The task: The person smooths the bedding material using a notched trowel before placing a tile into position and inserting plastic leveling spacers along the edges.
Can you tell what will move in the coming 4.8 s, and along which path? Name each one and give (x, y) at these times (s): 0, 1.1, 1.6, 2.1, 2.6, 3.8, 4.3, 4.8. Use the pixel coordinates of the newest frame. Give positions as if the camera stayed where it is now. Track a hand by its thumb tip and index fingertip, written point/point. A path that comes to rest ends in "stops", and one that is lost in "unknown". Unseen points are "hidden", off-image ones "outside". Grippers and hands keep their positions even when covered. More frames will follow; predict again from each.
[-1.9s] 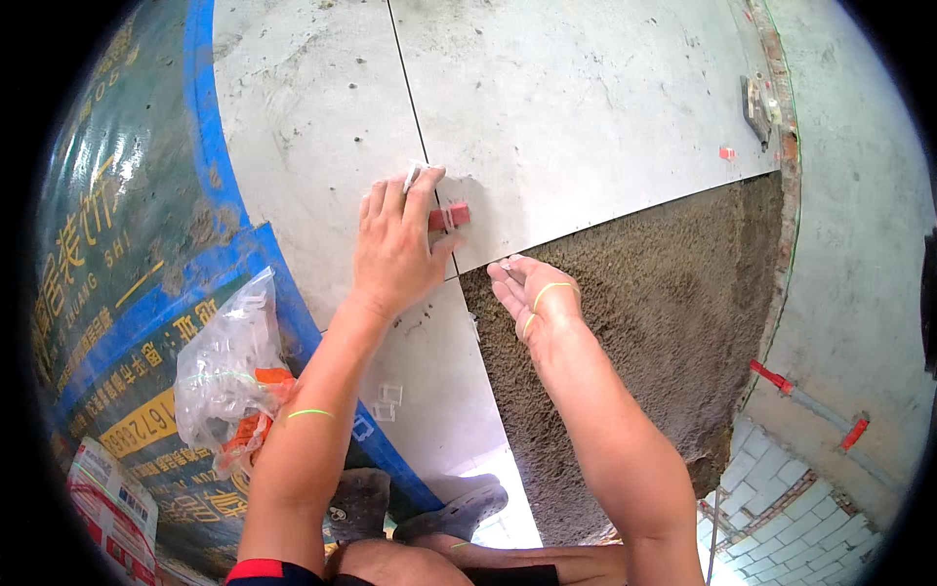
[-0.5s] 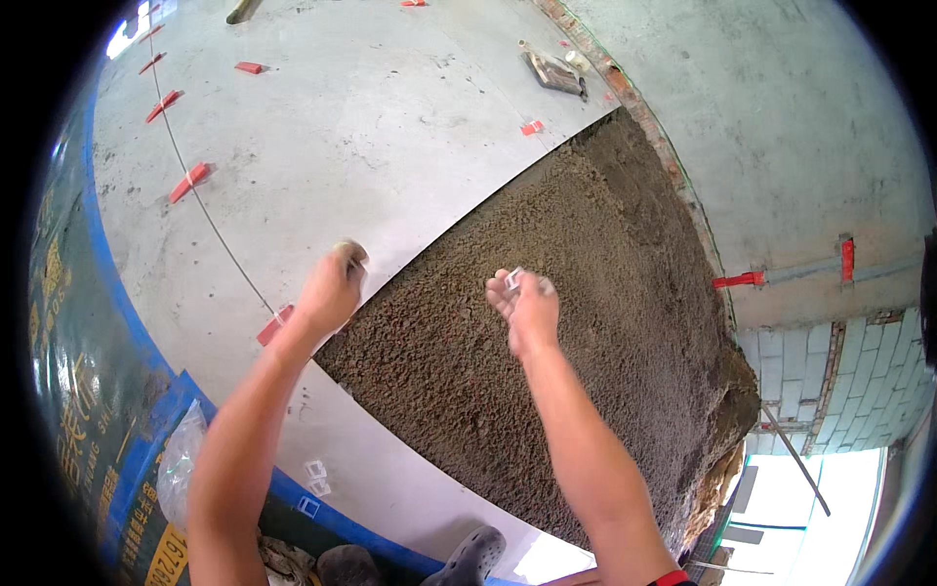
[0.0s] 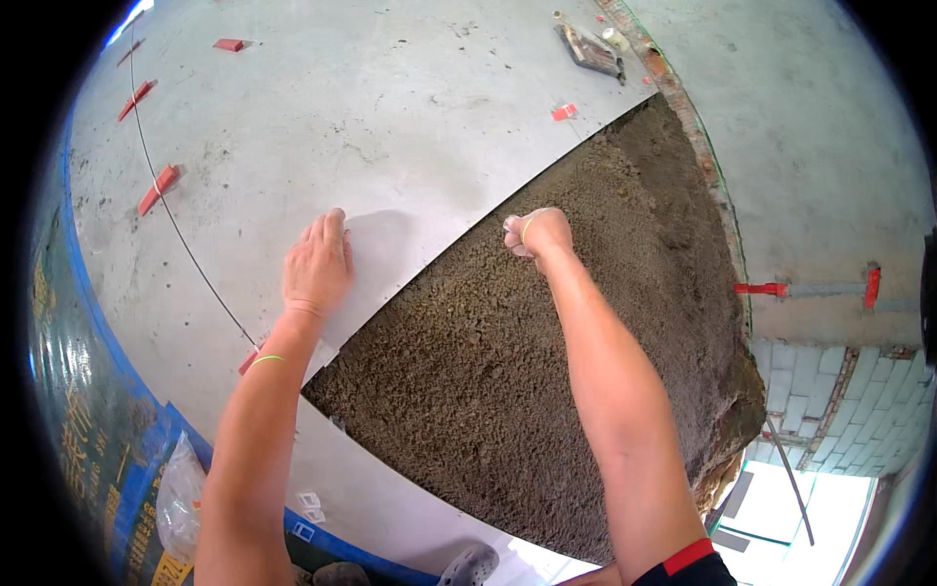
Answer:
clear plastic leveling clip: (509, 224) (495, 220) (495, 222) (493, 210) stops
clear plastic leveling clip: hidden hidden hidden hidden (363, 212) (568, 165) (571, 170) (571, 150)
left hand: (342, 234)/(335, 219) (350, 231)/(342, 217) (351, 232)/(344, 215) (332, 228)/(329, 205) (348, 231)/(335, 197) (351, 242)/(343, 186) unknown
right hand: (511, 223)/(512, 235) (505, 213)/(500, 221) (506, 218)/(498, 216) (492, 197)/(486, 209) (384, 205)/(373, 210) (570, 159)/(567, 160) (575, 162)/(573, 161) (583, 154)/(577, 161)

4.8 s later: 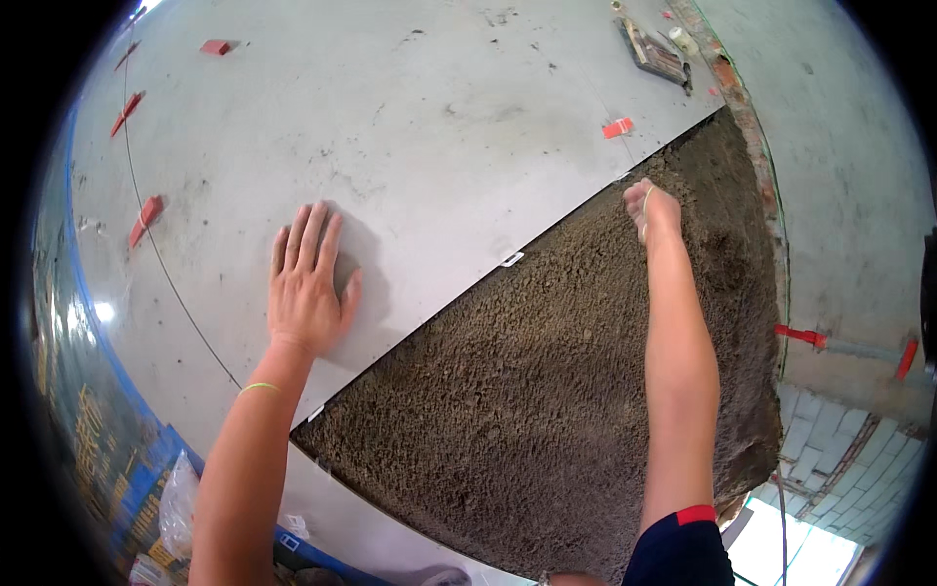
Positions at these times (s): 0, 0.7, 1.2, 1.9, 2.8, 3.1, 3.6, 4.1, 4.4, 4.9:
small bunch of clear leveling clips: (297, 526) (297, 526) (297, 526) (297, 526) (308, 529) (328, 557) (376, 577) outside outside outside
right hand: (633, 181)/(625, 189) (517, 251)/(513, 254) (539, 260)/(533, 270) (401, 534)/(405, 533) (303, 539)/(302, 528) (321, 555)/(327, 549) (364, 573)/(372, 564) outside/(421, 584) outside outside

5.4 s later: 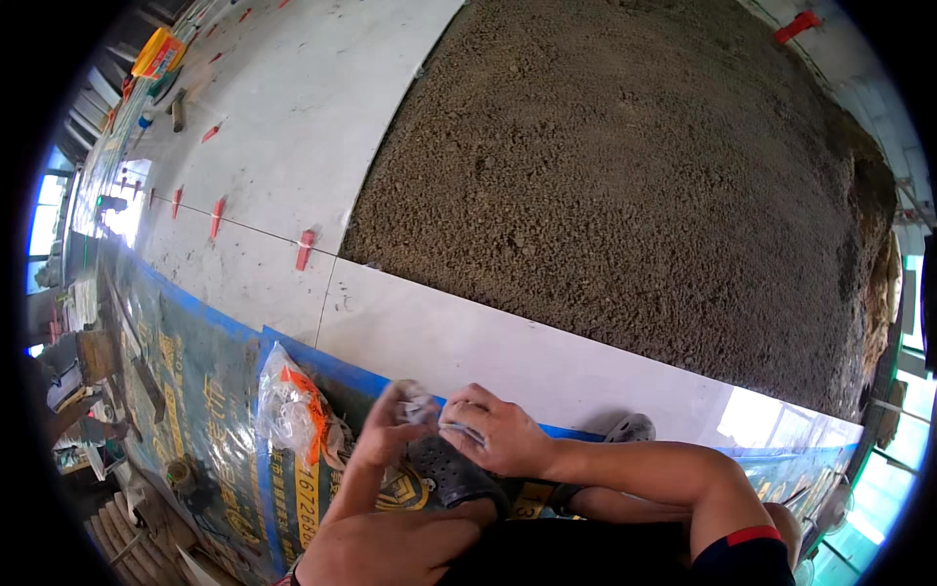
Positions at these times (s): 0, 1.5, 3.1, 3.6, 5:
small bunch of clear leveling clips: (460, 429) (479, 375) hidden hidden hidden
handful of clear leveling clips: (416, 407) (410, 406) (458, 401) (464, 402) (469, 388)
clear plastic leveling clip: hidden hidden hidden (488, 396) (573, 334)
left hand: (415, 430)/(407, 392) (418, 427)/(424, 380) (444, 373)/(471, 372) (469, 407)/(467, 385) (475, 398)/(473, 378)
right hand: (449, 435)/(450, 425) (487, 364)/(463, 365) (468, 410)/(448, 381) (482, 403)/(470, 385) (578, 348)/(574, 332)

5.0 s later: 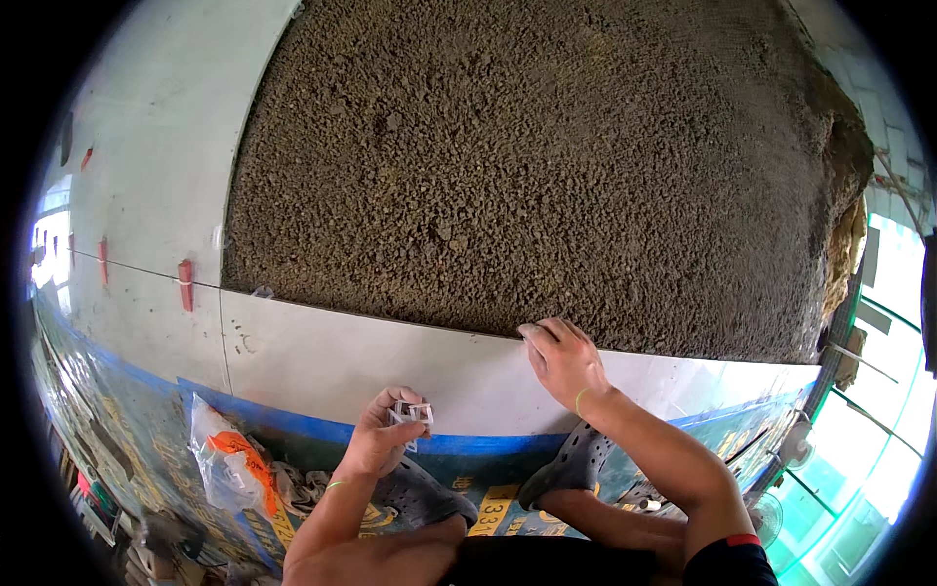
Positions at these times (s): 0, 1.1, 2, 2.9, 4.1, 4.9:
handful of clear leveling clips: (410, 415) (408, 409) (389, 416) (376, 394) (375, 352) (451, 407)
clear plastic leveling clip: (526, 331) (532, 334) (538, 330) (497, 328) (478, 341) (496, 332)
left hand: (419, 426)/(413, 401) (420, 422)/(412, 395) (403, 426)/(393, 400) (386, 406)/(379, 381) (377, 362)/(389, 343) (464, 415)/(461, 393)
right hand: (534, 347)/(527, 330) (548, 351)/(537, 334) (553, 349)/(545, 333) (515, 346)/(507, 328) (498, 363)/(483, 339) (483, 436)/(481, 403)

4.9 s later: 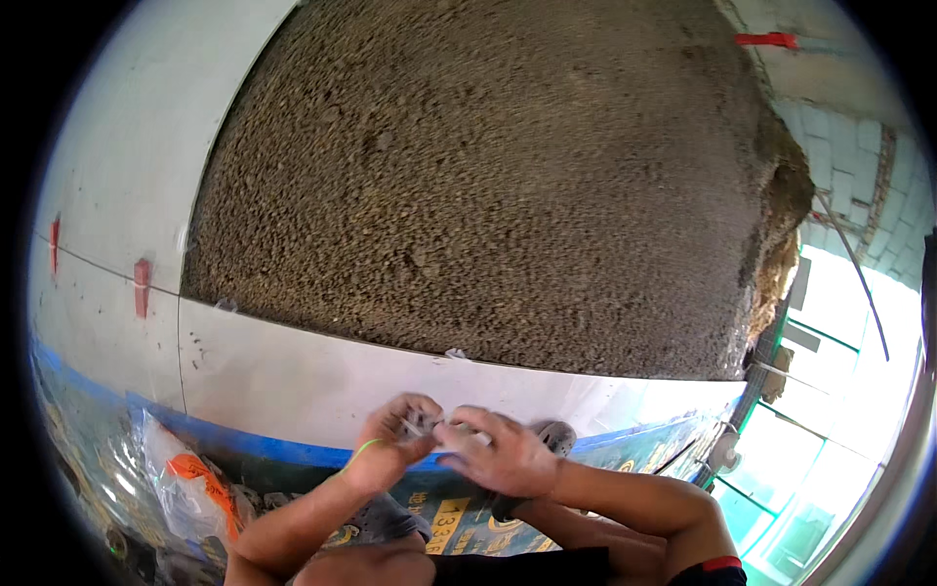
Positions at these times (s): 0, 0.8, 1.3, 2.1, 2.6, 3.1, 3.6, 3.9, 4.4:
handful of clear leveling clips: (417, 426) (440, 473) (486, 472) (547, 466) (528, 451) hidden hidden hidden hidden
clear plastic leveling clip: (448, 431) (632, 402) (581, 369) (579, 372) (577, 371) (601, 369) (560, 370) stops
left hand: (429, 434)/(427, 413) (447, 482)/(449, 472) (484, 512)/(479, 508) (562, 480)/(558, 479) (547, 464)/(543, 461) (535, 467)/(528, 465) (535, 469)/(530, 467) (534, 471)/(530, 466) (535, 464)/(532, 458)
right hand: (451, 453)/(450, 422) (626, 405)/(625, 397) (578, 377)/(581, 369) (580, 391)/(575, 370) (578, 390)/(574, 373) (601, 381)/(603, 370) (562, 393)/(558, 375) stops

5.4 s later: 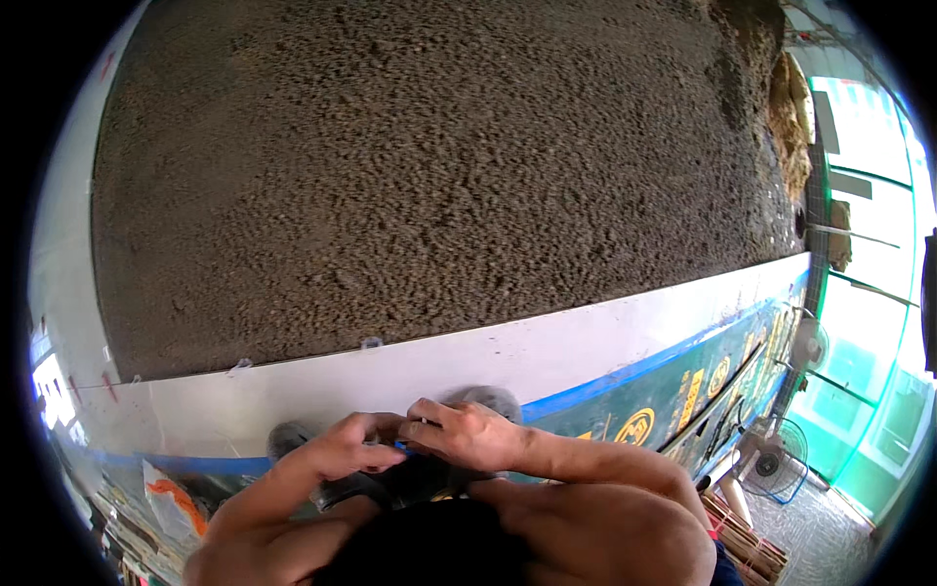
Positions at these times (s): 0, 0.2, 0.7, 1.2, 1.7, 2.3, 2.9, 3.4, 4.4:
handful of clear leveling clips: (384, 438) (385, 420) (387, 435) (387, 434) (383, 435) (378, 434) (443, 410) (408, 432) hidden
clear plastic leveling clip: hidden (414, 422) (556, 310) (545, 308) (522, 314) stops
clear plastic leveling clip: hidden hidden hidden hidden hidden hidden hidden (628, 347) (614, 301)
left hand: (399, 459)/(412, 434) (407, 428)/(410, 423) (407, 437)/(405, 432) (407, 438)/(403, 438) (400, 437)/(400, 438) (395, 435)/(394, 434) (463, 427)/(466, 419) (430, 443)/(433, 438) (542, 434)/(535, 431)
right hand: (431, 446)/(408, 428) (435, 439)/(417, 420) (560, 322)/(560, 312) (553, 321)/(551, 315) (535, 331)/(528, 318) (524, 342)/(520, 331) (462, 453)/(453, 430) (629, 342)/(629, 346) (626, 314)/(619, 307)

